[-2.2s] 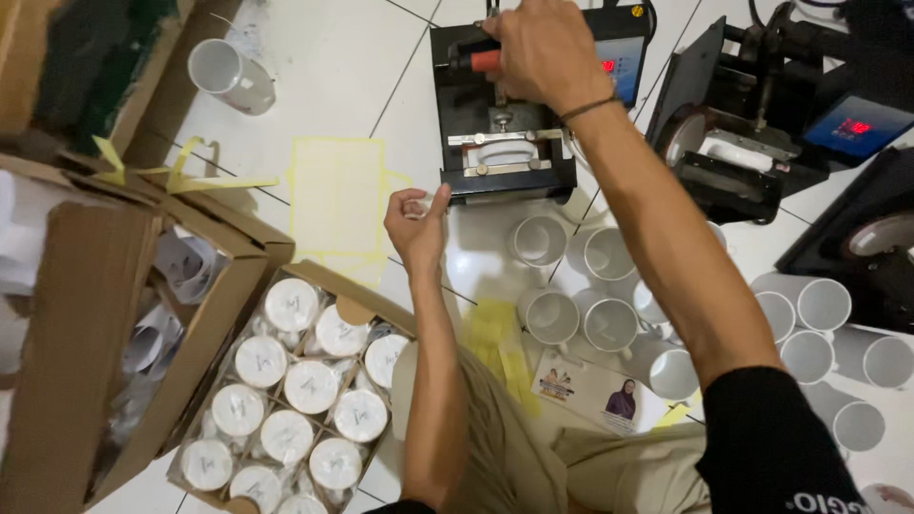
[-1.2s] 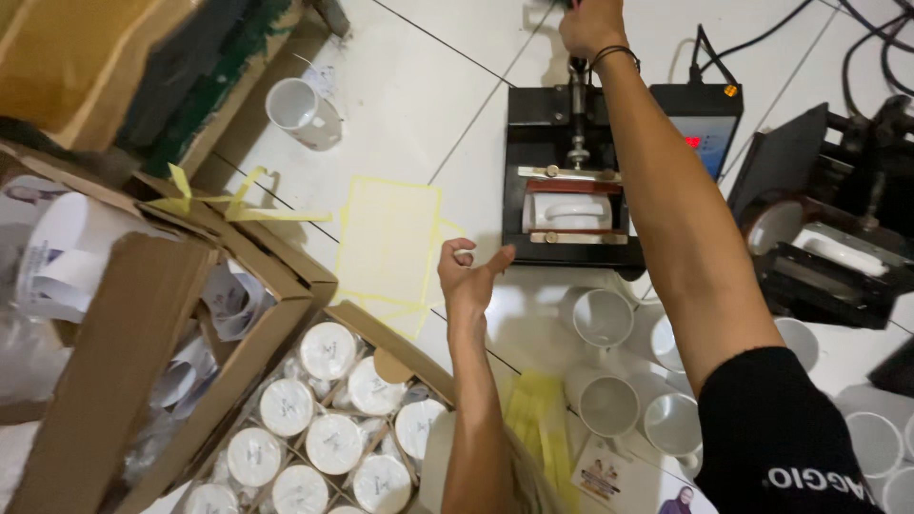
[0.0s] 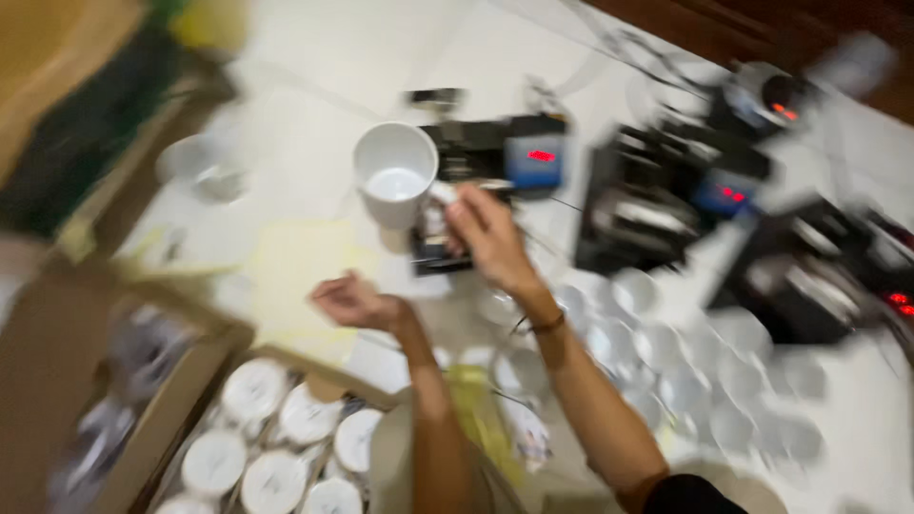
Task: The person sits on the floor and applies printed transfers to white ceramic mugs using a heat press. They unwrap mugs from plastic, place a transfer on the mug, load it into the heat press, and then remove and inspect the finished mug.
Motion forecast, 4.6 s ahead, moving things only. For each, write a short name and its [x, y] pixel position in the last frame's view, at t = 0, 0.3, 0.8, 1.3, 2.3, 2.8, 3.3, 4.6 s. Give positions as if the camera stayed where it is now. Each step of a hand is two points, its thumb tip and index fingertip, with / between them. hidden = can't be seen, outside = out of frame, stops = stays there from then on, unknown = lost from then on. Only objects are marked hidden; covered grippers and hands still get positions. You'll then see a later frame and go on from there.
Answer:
white mug with transfer: [397, 171] [637, 363] outside outside hidden hidden hidden hidden
white mug with transfer: [498, 304] [498, 304] [498, 304] [498, 304] [498, 304] [498, 304] [450, 311] [494, 216]
left hand: [350, 277]/[349, 293] [495, 299]/[475, 310] outside outside [491, 354]/[490, 346] [408, 301]/[404, 292] [376, 293]/[370, 289] [400, 274]/[392, 266]
right hand: [459, 220]/[449, 234] [719, 458]/[691, 452] outside outside [610, 426]/[608, 419] [488, 346]/[496, 355] [480, 333]/[486, 335] [512, 216]/[517, 221]

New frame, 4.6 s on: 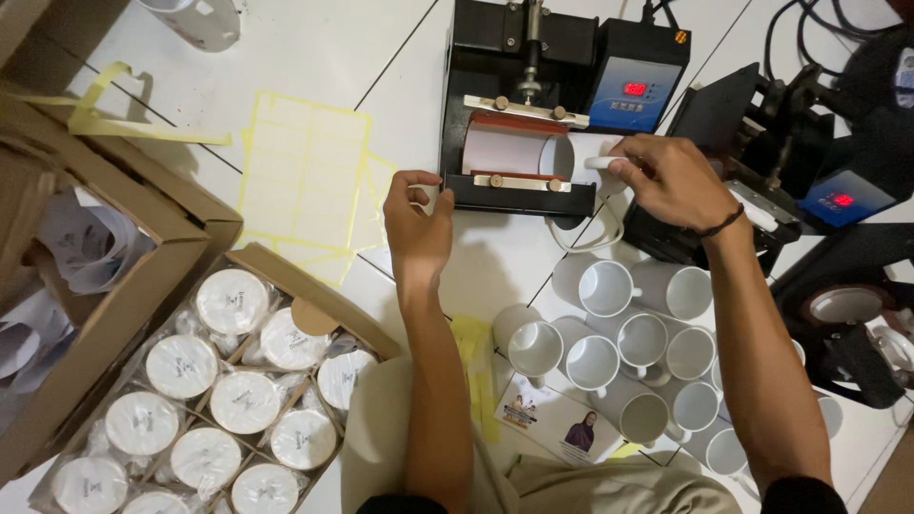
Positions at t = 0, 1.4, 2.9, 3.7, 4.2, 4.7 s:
white mug with transfer: [583, 160] [497, 149] [523, 147] stops
left hand: [445, 205]/[438, 191] [446, 203]/[447, 189] [456, 195]/[428, 180] [461, 189]/[425, 166] [456, 194]/[420, 170] [460, 195]/[428, 170]
right hand: [613, 170]/[614, 178] [509, 153]/[524, 164] unknown

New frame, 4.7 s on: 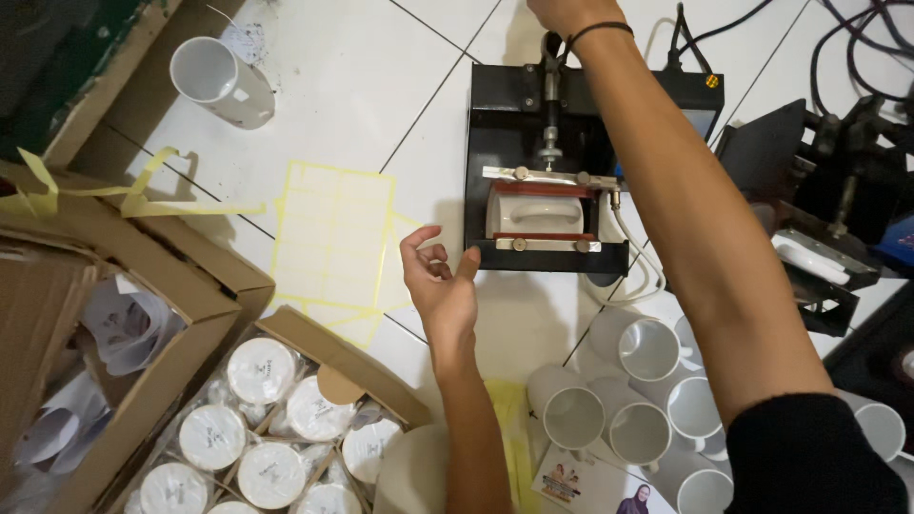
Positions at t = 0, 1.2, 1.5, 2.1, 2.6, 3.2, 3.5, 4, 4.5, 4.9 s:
heat press lever with red grip: [554, 20] [525, 19] [525, 19] [559, 16] [585, 14] [582, 128] stops
right hand: outside/[545, 11] [553, 227]/[548, 227] [588, 87]/[589, 91] unknown

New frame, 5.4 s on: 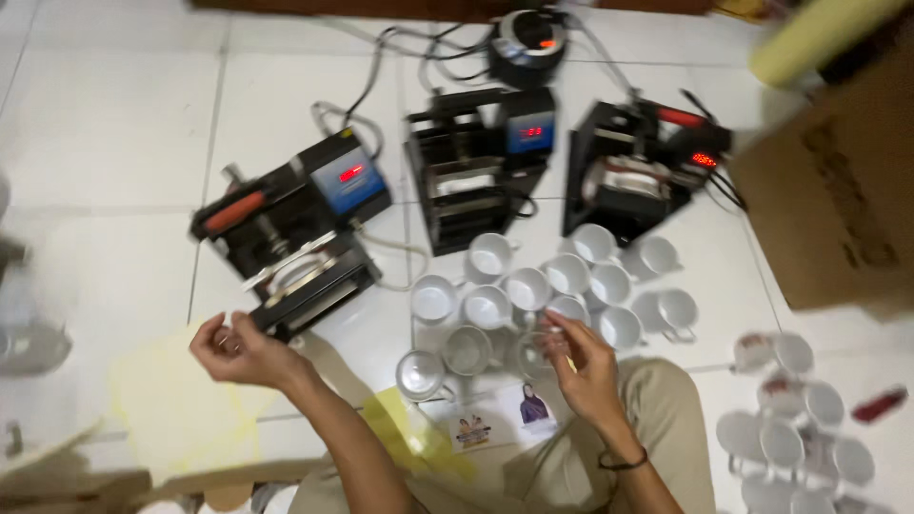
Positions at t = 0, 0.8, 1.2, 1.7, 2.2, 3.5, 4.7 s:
white mug with portrait print: [761, 438] [761, 438] [761, 438] [765, 429] [795, 469] [685, 455] [677, 447]
printed transfer paper: [740, 434] [740, 434] [740, 434] [742, 432] [775, 461] [668, 454] [660, 448]
left hand: [240, 328]/[226, 331] [678, 486]/[683, 477] [644, 496]/[645, 488] [642, 495]/[645, 489] [760, 508]/[763, 499] [704, 512]/[654, 474] [706, 512]/[679, 510]
right hand: [549, 348]/[544, 319] outside [772, 504]/[797, 499] [767, 461]/[775, 470] [846, 510]/outside [734, 513]/[729, 512] [727, 509]/[722, 510]

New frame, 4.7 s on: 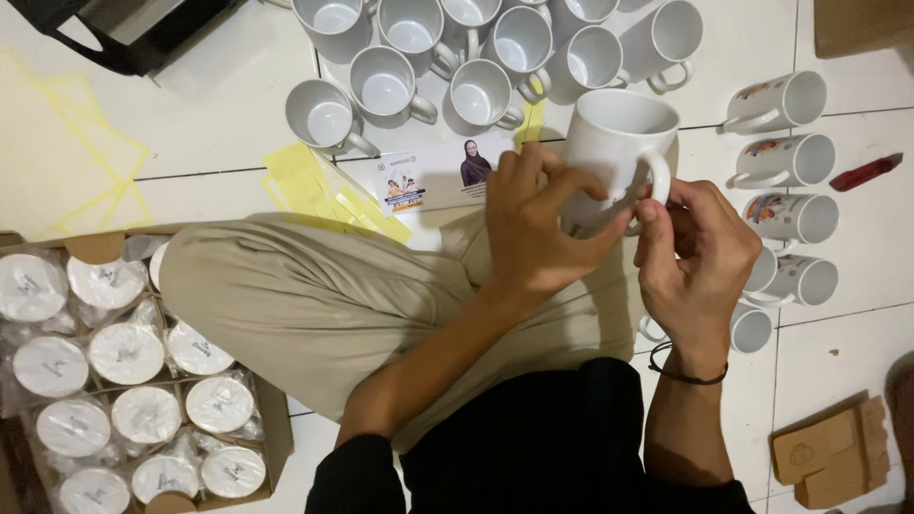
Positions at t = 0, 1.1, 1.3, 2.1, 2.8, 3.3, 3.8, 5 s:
white mug with portrait print: [617, 157] [633, 149] [646, 145] [561, 275] [570, 271] [610, 311] outside [861, 384]
printed transfer paper: [597, 166] [580, 158] [562, 130] [458, 204] [490, 215] [330, 89] [428, 89] outside
left hand: [627, 207]/[594, 204] [585, 214]/[572, 218] [528, 183]/[516, 188] [342, 116]/[325, 120] [377, 131]/[361, 132] [323, 102]/[315, 113] [406, 121]/[388, 123] [856, 264]/[863, 263]
right hand: [655, 204]/[649, 209] [683, 201]/[672, 204] [698, 212]/[691, 218] [597, 326]/[594, 307] [598, 311]/[610, 297] [662, 313]/[704, 307] outside [881, 417]/[859, 428]

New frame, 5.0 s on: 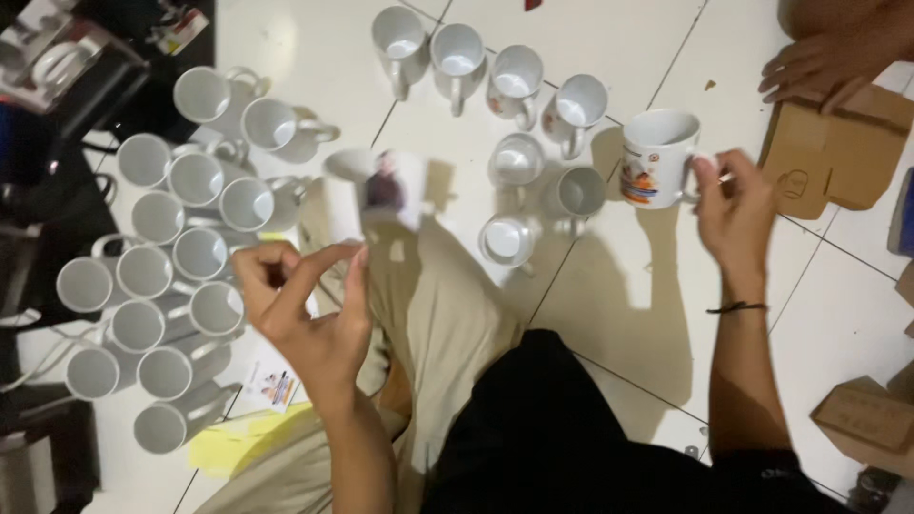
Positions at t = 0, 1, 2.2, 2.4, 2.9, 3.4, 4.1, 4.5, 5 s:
white mug with portrait print: [658, 158] [632, 139] hidden hidden hidden hidden hidden hidden hidden
printed transfer paper: [374, 193] [421, 199] outside outside outside outside outside outside outside
left hand: [361, 249]/[355, 250] [390, 224]/[385, 229] outside outside outside outside outside outside outside
right hand: [700, 166]/[700, 190] [669, 178]/[680, 166] outside outside outside outside outside outside outside

